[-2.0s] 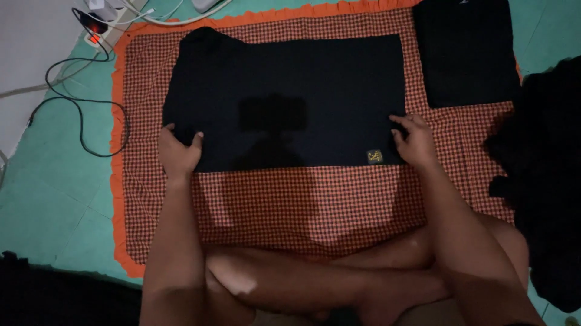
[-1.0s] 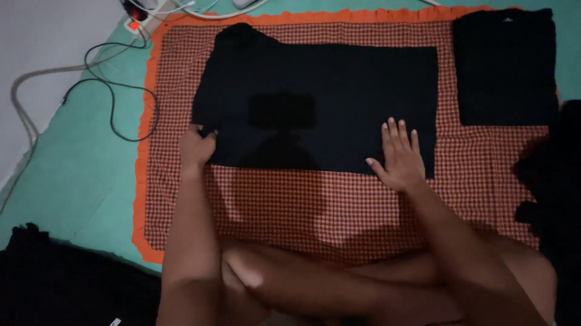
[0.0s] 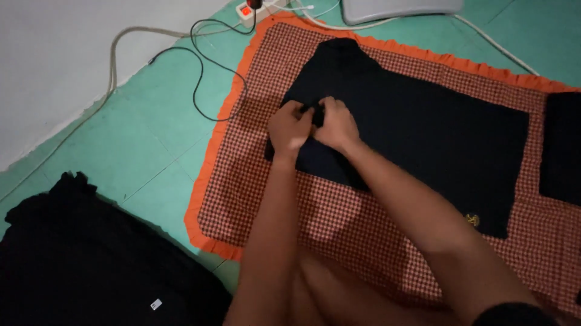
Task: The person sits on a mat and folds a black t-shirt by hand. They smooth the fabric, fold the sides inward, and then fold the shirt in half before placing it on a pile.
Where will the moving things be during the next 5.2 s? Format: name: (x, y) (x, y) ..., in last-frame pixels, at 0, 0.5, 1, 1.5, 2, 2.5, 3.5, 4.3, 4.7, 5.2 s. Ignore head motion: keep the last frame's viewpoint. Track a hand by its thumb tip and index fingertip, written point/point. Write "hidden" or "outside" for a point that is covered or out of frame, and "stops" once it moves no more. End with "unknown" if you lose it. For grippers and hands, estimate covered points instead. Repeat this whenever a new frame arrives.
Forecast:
left hand: (310, 109)/(306, 106) (306, 108)/(302, 102) (314, 102)/(312, 97) (305, 97)/(304, 89) (297, 136)/(288, 131) (271, 148)/(269, 149) (264, 159)/(265, 150) (273, 142)/(255, 147) (274, 147)/(259, 149) (310, 138)/(295, 111)
right hand: (310, 128)/(321, 103) (343, 105)/(340, 96) (344, 115)/(338, 93) (345, 121)/(321, 102) (352, 110)/(329, 78) (352, 99)/(323, 70) (357, 103)/(323, 76) (358, 104)/(326, 78) (364, 99)/(354, 63) (339, 132)/(339, 104)

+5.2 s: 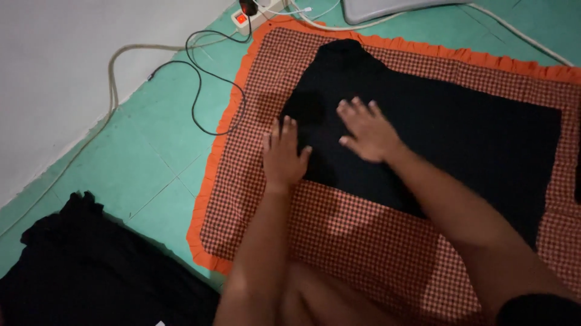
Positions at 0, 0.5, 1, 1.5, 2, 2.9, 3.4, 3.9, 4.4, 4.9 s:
black t-shirt with yellow logo patch: (413, 141) (413, 141) (416, 145) (421, 146) (424, 148) (419, 146) (420, 147) (418, 146) (409, 146) (411, 145)
left hand: (309, 149)/(293, 121) (325, 144)/(318, 124) (384, 162)/(383, 150) (390, 155)/(385, 151) (407, 165)/(395, 161) (415, 168)/(409, 161) (418, 163)/(425, 156) (454, 211)/(459, 181) (427, 178)/(417, 163) (428, 168)/(426, 161)
right hand: (341, 140)/(340, 110) (458, 165)/(462, 148) (522, 201)/(529, 193) (541, 200)/(543, 193) (538, 207)/(552, 187) (543, 200)/(540, 195) (540, 196)/(541, 190) (531, 209)/(533, 199) (535, 211)/(535, 201) (537, 210)/(538, 200)

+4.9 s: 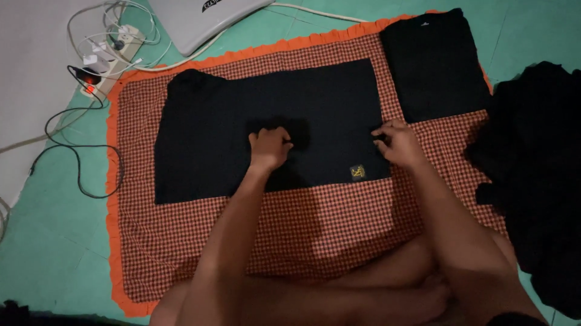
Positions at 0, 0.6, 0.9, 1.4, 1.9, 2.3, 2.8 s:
left hand: (289, 145)/(286, 140) (318, 177)/(307, 149) (293, 178)/(279, 152) (198, 188)/(174, 168) (222, 182)/(199, 158) (285, 210)/(280, 177) (262, 194)/(251, 167)
right hand: (377, 142)/(375, 134) (339, 173)/(348, 138) (343, 174)/(355, 137) (344, 172)/(357, 134) (308, 183)/(311, 148) (347, 173)/(346, 145) (337, 173)/(343, 140)

